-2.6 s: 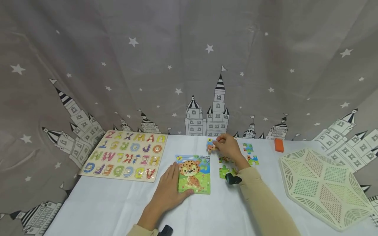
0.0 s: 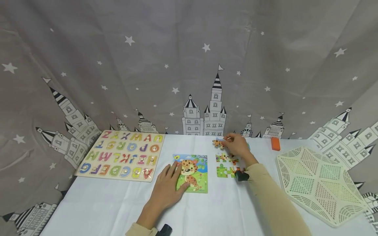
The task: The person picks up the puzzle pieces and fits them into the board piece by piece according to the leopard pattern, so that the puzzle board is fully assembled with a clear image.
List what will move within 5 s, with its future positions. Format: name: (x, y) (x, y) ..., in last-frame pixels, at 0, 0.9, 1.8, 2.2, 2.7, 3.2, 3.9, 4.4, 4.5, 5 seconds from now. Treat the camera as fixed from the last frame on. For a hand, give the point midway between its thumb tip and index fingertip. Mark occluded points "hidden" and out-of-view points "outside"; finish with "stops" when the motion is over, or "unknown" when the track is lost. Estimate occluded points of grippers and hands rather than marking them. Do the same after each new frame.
leopard forehead puzzle piece: (220, 144) (190, 162) stops
blue corner puzzle piece with leaves: (245, 146) (245, 146) (245, 146) (245, 146) (245, 146) (245, 146) (244, 146) (243, 146) (239, 146) (205, 159)
right hand: (215, 141) (184, 158) (186, 159) (185, 160) (198, 150) (235, 142) (236, 145) (237, 142) (233, 143) (200, 155)

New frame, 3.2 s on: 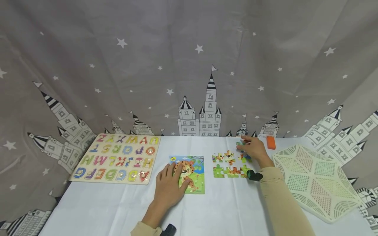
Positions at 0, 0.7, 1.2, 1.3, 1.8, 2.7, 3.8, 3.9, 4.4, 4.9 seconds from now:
blue corner puzzle piece with leaves: (240, 146) (240, 145) (239, 146) (235, 146) (201, 160) (197, 160) stops
green puzzle piece with leopard cheek: (217, 158) (217, 158) (217, 158) (217, 158) (217, 158) (217, 158) (218, 158) (218, 158) (203, 157) (178, 170)
left hand: (178, 171) (178, 171) (179, 171) (178, 171) (179, 171) (179, 170) (172, 175) (172, 176) unknown
right hand: (232, 142) (232, 145) (233, 142) (229, 143) (197, 156) (190, 160) (212, 157) (212, 157) (199, 154) (174, 169)

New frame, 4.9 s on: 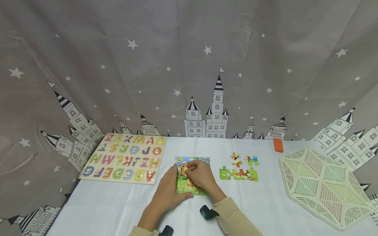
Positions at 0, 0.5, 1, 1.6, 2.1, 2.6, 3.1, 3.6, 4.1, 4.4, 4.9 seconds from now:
leopard face puzzle piece: (236, 159) (236, 159) (236, 159) (236, 159) (236, 157) (236, 157) (214, 162) (193, 173) stops
right hand: (180, 169) (178, 170) (176, 173) (184, 168) (228, 157) (230, 158) (209, 159) (188, 169) stops

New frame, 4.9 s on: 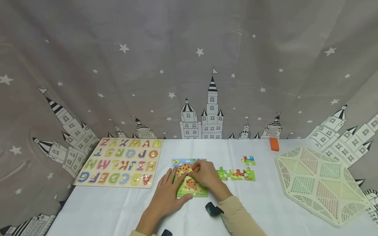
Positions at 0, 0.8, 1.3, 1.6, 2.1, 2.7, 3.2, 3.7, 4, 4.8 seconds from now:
blue and green edge puzzle piece: (249, 161) (248, 160) (248, 160) (239, 157) (207, 166) (200, 174) stops
green grass corner puzzle piece: (222, 174) (222, 174) (222, 174) (222, 174) (222, 174) hidden hidden (221, 174) (221, 174) (199, 181)
right hand: (185, 171) (244, 157) (243, 160) (237, 156) (205, 162) (195, 171) (195, 170) (214, 171) (213, 173) (192, 172)

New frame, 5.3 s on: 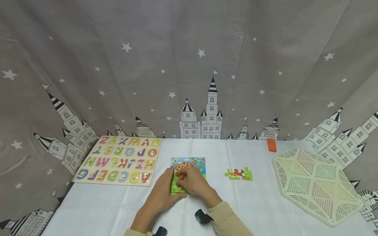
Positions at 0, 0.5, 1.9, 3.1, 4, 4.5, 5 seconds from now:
leopard paws puzzle piece: (234, 174) (234, 174) (233, 175) (222, 173) (186, 184) stops
right hand: (169, 179) (169, 179) (227, 170) (215, 167) (181, 181) stops

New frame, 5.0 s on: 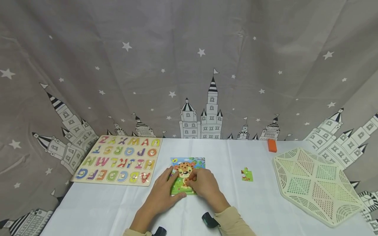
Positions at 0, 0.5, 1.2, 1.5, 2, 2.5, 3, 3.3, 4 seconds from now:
green corner puzzle piece with leopard tail: (247, 175) (247, 175) (247, 175) (247, 175) (247, 173) (239, 175) (215, 179) (200, 184) (200, 187)
right hand: (181, 182) (181, 183) (219, 165) (236, 167) (236, 173) (230, 168) (208, 171) (194, 177) (190, 179)

